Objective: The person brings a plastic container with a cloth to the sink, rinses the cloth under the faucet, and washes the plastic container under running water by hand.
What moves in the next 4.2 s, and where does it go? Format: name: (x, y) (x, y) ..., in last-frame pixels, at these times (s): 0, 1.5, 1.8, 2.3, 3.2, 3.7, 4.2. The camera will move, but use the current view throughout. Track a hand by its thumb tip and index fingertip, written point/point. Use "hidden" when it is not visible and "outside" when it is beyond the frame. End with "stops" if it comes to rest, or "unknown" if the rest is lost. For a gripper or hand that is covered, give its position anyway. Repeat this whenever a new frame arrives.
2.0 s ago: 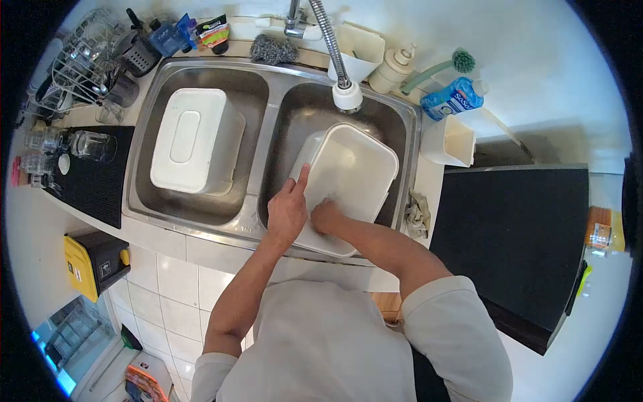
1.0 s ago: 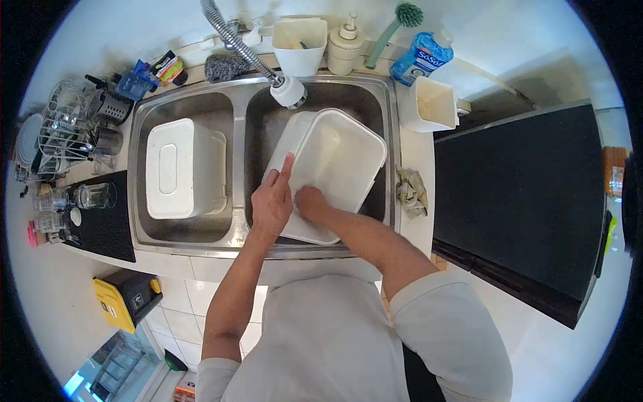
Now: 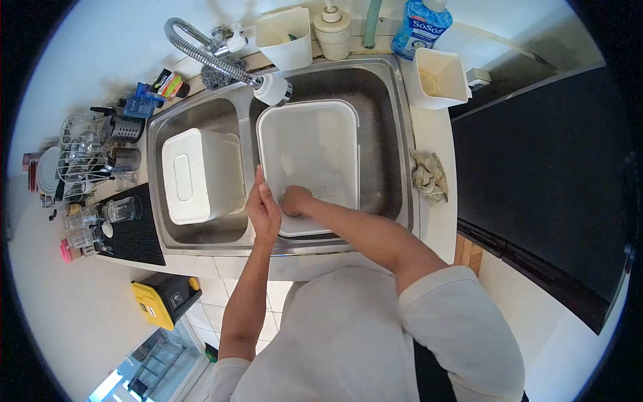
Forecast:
white plastic container: (308, 164) (326, 180) (328, 177) (324, 175) (315, 174) (313, 174) (326, 152)
small scrubbing cloth: hidden hidden hidden (321, 195) hidden hidden (373, 153)
left hand: (268, 184)/(258, 167) (275, 202)/(267, 181) (275, 199)/(266, 181) (270, 194)/(262, 170) (264, 189)/(255, 160) (262, 157)/(265, 128) (276, 127)/(269, 112)
right hand: (282, 204)/(289, 201) (324, 178)/(327, 176) (298, 197)/(302, 195) (333, 190)/(334, 186) (301, 203)/(303, 196) (344, 193)/(347, 190) (380, 156)/(379, 154)

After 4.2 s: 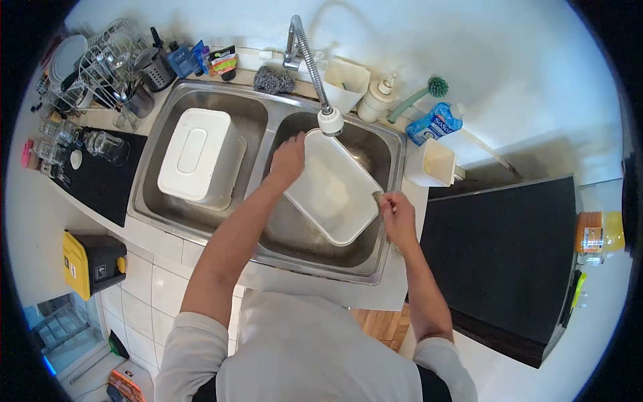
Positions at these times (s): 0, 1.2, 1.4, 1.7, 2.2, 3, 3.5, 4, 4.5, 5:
white plastic container: (332, 188) (332, 210) (333, 205) (334, 201) (335, 193) (329, 179) (333, 182) (333, 189) (324, 199) (334, 190)
small scrubbing cloth: (379, 199) (375, 204) (371, 196) (366, 186) (357, 170) hidden hidden (359, 200) (338, 191) (335, 163)
left hand: (302, 150)/(301, 136) (301, 193)/(296, 200) (288, 179)/(298, 185) (288, 173)/(299, 178) (294, 169)/(294, 177) (299, 96)/(295, 80) (290, 175)/(302, 179) (302, 191)/(302, 193) (298, 168)/(305, 177) (302, 203)/(299, 202)
right hand: (383, 203)/(382, 201) (380, 211)/(381, 205) (329, 189)/(331, 184) (313, 175)/(316, 171) (354, 180)/(357, 174) (344, 165)/(349, 160) (305, 167)/(304, 157) (361, 189)/(364, 176) (338, 192)/(342, 189) (325, 173)/(328, 169)

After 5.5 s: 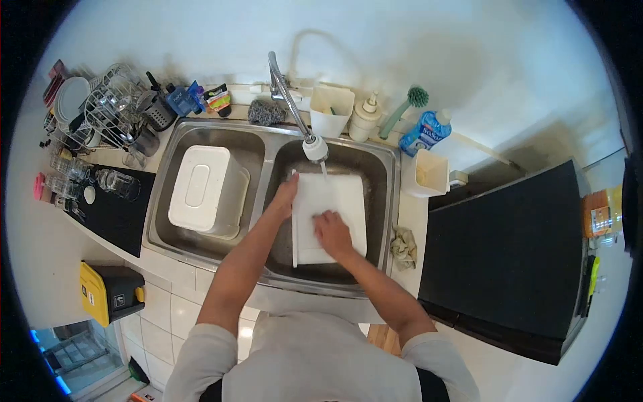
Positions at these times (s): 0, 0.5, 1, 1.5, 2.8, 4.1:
white plastic container: (330, 215) (334, 223) (329, 231) (334, 224) (319, 226) (322, 219)
small scrubbing cloth: (316, 219) (322, 222) (329, 224) (336, 227) (310, 206) (424, 174)
left hand: (295, 177)/(300, 188) (304, 179)/(306, 186) (292, 193)/(303, 203) (303, 184)/(300, 194) (279, 213)/(275, 220) (289, 179)/(289, 190)
right hand: (323, 225)/(321, 217) (331, 187)/(335, 184) (299, 214)/(302, 208) (342, 231)/(345, 225) (318, 204)/(320, 202) (433, 161)/(437, 162)

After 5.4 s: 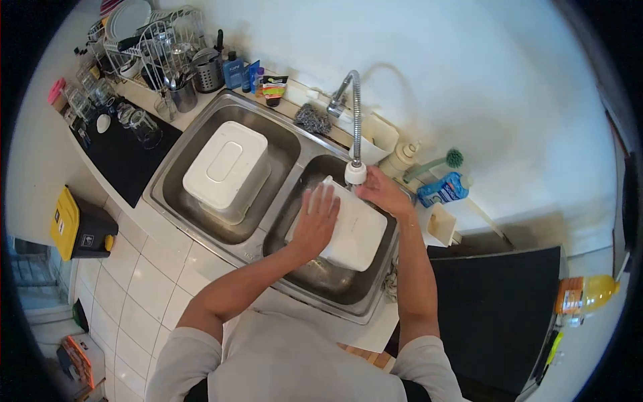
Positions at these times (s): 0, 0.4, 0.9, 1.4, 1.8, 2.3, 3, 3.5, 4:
left hand: (338, 222)/(336, 201) (360, 216)/(362, 194) (332, 201)/(333, 177) (334, 184)/(328, 175) (330, 189)/(327, 179) (315, 234)/(315, 218) (331, 190)/(326, 189) (325, 212)/(327, 203) (328, 200)/(320, 192)
right hand: (356, 190)/(357, 173) (335, 185)/(348, 169) (340, 188)/(350, 170) (339, 192)/(352, 171) (331, 208)/(338, 203) (323, 202)/(331, 208) (331, 221)/(328, 223) (333, 231)/(338, 226) (332, 184)/(349, 167)

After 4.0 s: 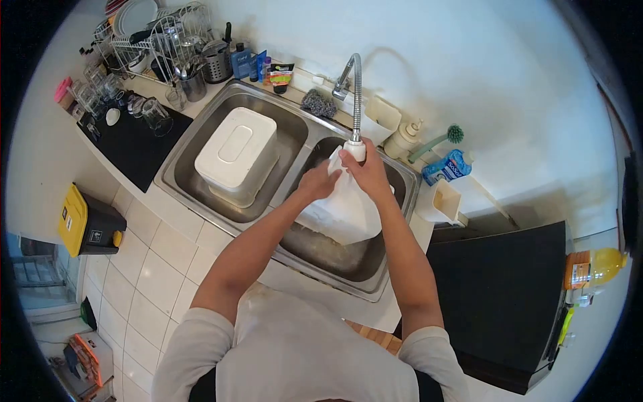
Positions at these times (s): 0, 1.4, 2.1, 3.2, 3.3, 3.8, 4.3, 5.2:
white plastic container: (344, 204) (347, 200) (347, 210) (365, 227) (355, 221) (345, 209) (336, 205) (344, 203)
flexible faucet with white spray head: (355, 151) (358, 156) (358, 156) (369, 150) (366, 149) (364, 146) (368, 146) (356, 149)
left hand: (337, 175)/(328, 169) (347, 244)/(352, 238) (346, 258)/(350, 252) (344, 209)/(339, 210) (330, 202)/(328, 208) (314, 195)/(314, 198) (338, 237)/(328, 225) (326, 192)/(326, 185)
right hand: (340, 155)/(355, 140) (328, 180)/(333, 185) (324, 175)/(327, 175) (361, 161)/(375, 144) (358, 161)/(373, 143) (356, 157)/(369, 142) (359, 156)/(371, 142) (331, 169)/(330, 168)

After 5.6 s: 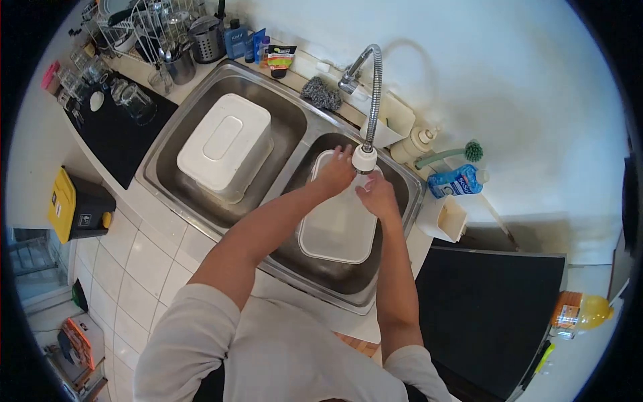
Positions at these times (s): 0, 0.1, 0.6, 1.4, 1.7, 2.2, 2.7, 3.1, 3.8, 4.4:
white plastic container: (340, 211) (340, 211) (341, 214) (352, 215) (347, 224) (347, 222) (363, 241) (364, 232) (367, 223) (344, 212)
left hand: (346, 176)/(357, 157) (354, 181)/(362, 164) (332, 170)/(332, 159) (326, 179)/(331, 159) (339, 176)/(335, 167) (349, 184)/(342, 169) (361, 186)/(359, 194) (347, 190)/(345, 193) (335, 184)/(333, 183) (314, 170)/(307, 170)
right hand: (358, 186)/(366, 172) (358, 178)/(374, 160) (346, 180)/(357, 164) (356, 258)/(353, 253) (355, 268)/(353, 259) (334, 251)/(342, 248) (341, 219)/(365, 219) (313, 231)/(338, 227) (309, 247)/(336, 251) (339, 230)/(343, 226)

